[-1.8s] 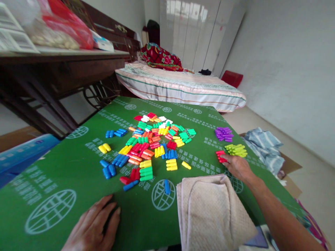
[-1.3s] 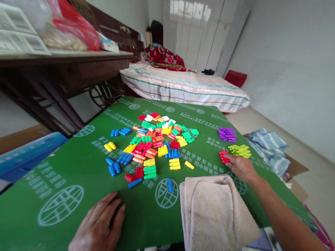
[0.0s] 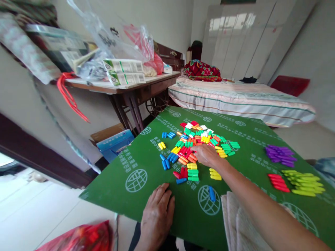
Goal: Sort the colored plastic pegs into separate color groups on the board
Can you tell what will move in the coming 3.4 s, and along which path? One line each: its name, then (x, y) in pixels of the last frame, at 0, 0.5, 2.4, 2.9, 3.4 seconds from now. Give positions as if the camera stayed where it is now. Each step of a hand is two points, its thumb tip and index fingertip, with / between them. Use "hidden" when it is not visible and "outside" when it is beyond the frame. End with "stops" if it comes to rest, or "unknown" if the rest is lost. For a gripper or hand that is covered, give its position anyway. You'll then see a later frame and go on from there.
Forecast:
red peg bunch: (186, 151) (186, 151) (247, 164) (247, 161) (254, 164)
right hand: (196, 153)/(193, 153) (192, 151)/(187, 151) (248, 169)/(246, 169) (248, 163)/(249, 165) (224, 166)/(223, 167)

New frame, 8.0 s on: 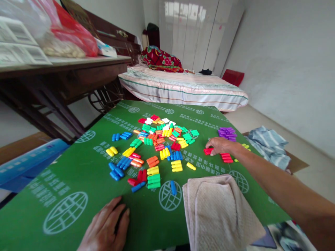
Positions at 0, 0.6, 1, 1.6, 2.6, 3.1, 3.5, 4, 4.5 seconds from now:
red peg strip: (136, 156) (136, 156) (136, 156) (136, 156) (138, 162) (135, 161) (164, 158) (213, 161) (217, 159)
orange peg strip: (137, 162) (137, 162) (137, 162) (137, 162) (138, 170) (130, 175) (145, 176) (145, 166) (152, 167)
left hand: (128, 218)/(126, 205) (128, 219)/(126, 206) (129, 218)/(126, 206) (124, 220)/(125, 212) (120, 224)/(124, 215) (127, 190)/(125, 181) (147, 179)/(146, 174) (147, 167)/(148, 160) (148, 165)/(147, 159)
right hand: (212, 155)/(206, 149) (212, 154)/(207, 147) (208, 147)/(206, 142) unknown

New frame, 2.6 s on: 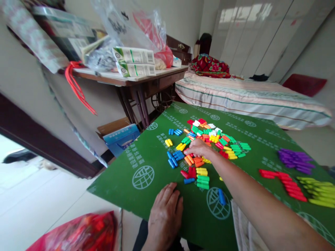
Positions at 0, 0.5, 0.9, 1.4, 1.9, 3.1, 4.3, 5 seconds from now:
red peg strip: (189, 153) (194, 152) (223, 157) (270, 180) (276, 180) (277, 178) stops
orange peg strip: (189, 160) (190, 162) (201, 167) (198, 159) (203, 162) stops
left hand: (179, 198)/(181, 192) (189, 173)/(184, 165) (206, 171)/(201, 166) (202, 160)/(200, 154) (202, 158)/(199, 153) (185, 197)/(183, 189) (189, 199)/(184, 189) (188, 199)/(184, 189)
right hand: (183, 153)/(191, 153) (191, 152)/(196, 155) (218, 154)/(220, 157) (273, 183)/(278, 184) (276, 180)/(283, 188) (277, 177)/(280, 189) (278, 183)/(275, 180) (284, 183)/(279, 177)

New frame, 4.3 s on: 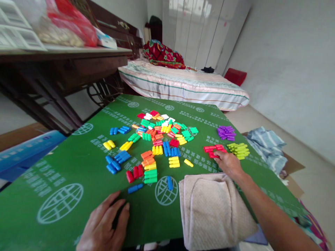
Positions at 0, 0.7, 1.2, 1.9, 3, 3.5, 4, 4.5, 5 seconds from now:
red peg strip: (158, 143) (158, 143) (158, 143) (158, 143) (158, 143) (167, 149) (177, 156) (217, 163) (215, 164)
left hand: (128, 212)/(125, 202) (130, 212)/(126, 202) (129, 211)/(126, 202) (127, 211)/(127, 205) (137, 205)/(139, 189) (138, 205)/(139, 189) (141, 199)/(139, 185) (143, 197)/(140, 184) (143, 197)/(140, 184)
right hand: (216, 159)/(215, 157) (219, 158)/(217, 154) (219, 158)/(218, 156) (208, 165)/(207, 166) (158, 172)/(159, 177) unknown

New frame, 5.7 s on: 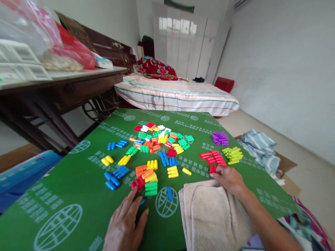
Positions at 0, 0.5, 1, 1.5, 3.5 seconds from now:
left hand: (145, 210)/(142, 198) (145, 211)/(142, 197) (145, 211)/(143, 197) (145, 212)/(143, 198) (142, 221)/(142, 211)
right hand: (214, 173)/(217, 177) (215, 171)/(216, 175) (215, 168)/(216, 174) (214, 168)/(216, 175) (159, 149)/(159, 149)

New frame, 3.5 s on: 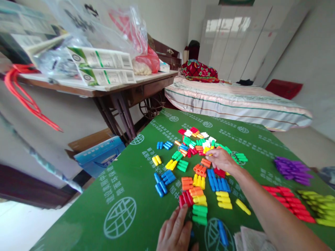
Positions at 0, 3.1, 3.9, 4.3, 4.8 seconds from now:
red peg strip: hidden (218, 158) (268, 201) (268, 202) (265, 201)
right hand: (206, 157)/(204, 156) (217, 163)/(215, 158) (278, 204)/(262, 193) (263, 204)/(262, 205) (266, 207)/(259, 203)

